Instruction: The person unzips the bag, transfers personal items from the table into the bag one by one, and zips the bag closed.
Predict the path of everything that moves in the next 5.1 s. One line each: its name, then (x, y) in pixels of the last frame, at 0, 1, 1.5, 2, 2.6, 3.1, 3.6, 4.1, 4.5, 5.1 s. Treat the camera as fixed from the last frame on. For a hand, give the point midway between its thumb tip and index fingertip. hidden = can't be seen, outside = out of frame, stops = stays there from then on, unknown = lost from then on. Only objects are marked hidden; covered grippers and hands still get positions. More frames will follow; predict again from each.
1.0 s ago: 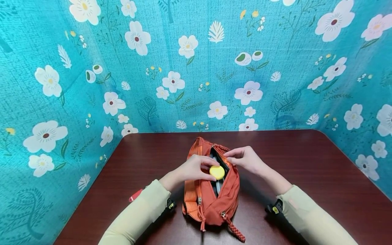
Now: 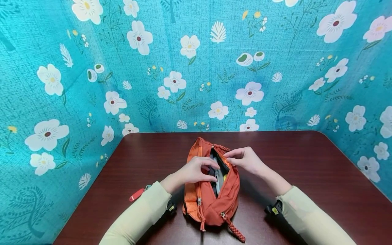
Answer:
key with red tag: (141, 192) (141, 192) (141, 192) (141, 192) (141, 192) (146, 190) (145, 190) (147, 189) (149, 186) (160, 180)
left hand: (221, 175) (189, 176) (168, 175) (154, 180) (151, 186) (150, 189) (149, 190) (150, 188) (151, 184) (162, 178)

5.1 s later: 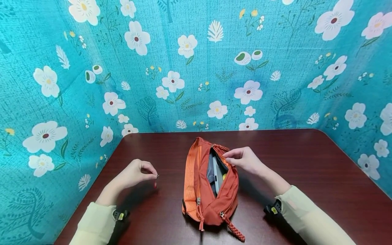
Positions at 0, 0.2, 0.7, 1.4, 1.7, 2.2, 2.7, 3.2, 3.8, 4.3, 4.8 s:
key with red tag: (156, 181) (162, 178) (171, 171) (191, 165) (203, 165) (217, 166) (217, 172) (216, 175) hidden hidden hidden
left hand: (160, 178) (164, 175) (176, 167) (195, 161) (206, 161) (220, 161) (220, 168) (220, 169) (218, 167) (210, 154) (207, 143)

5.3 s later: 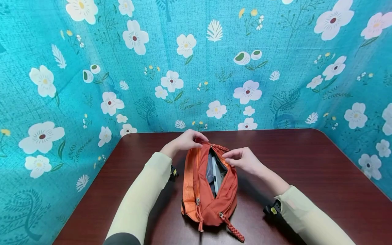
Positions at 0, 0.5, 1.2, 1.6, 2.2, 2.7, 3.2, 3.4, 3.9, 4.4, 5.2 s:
right hand: (227, 159) (228, 160) (227, 160) (227, 158) (224, 143) (216, 143) (216, 145) (216, 145) (216, 147) (216, 149) (218, 157)

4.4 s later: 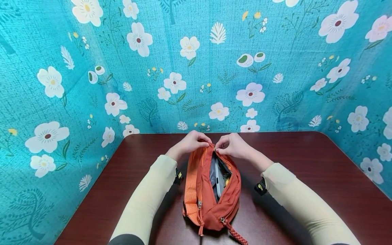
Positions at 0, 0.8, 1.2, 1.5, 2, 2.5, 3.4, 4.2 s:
right hand: (219, 151) (221, 159) (221, 168) (222, 178) (221, 202) (222, 208) (221, 187) (226, 151)

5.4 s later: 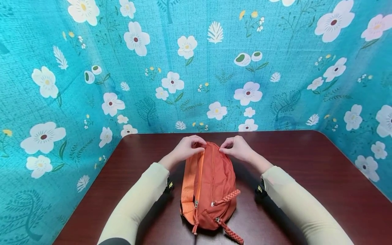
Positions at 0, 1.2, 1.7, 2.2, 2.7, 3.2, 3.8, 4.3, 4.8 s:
orange waist bag: (208, 186) (209, 185) (210, 185) (213, 183) (216, 181) (217, 182) stops
left hand: (209, 148) (203, 208) (202, 207) (198, 200) (193, 190) (195, 192) (196, 197) (198, 203) (196, 199)
right hand: (223, 150) (225, 151) (227, 152) (236, 154) (245, 160) (246, 161) (246, 161) (247, 162) (251, 166)

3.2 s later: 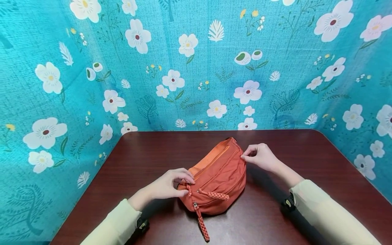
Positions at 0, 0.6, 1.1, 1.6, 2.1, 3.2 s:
left hand: (195, 189) (195, 194) (198, 200) (196, 195) (198, 185) (199, 171)
right hand: (245, 158) (246, 159) (246, 159) (251, 164) (255, 168) (259, 172)

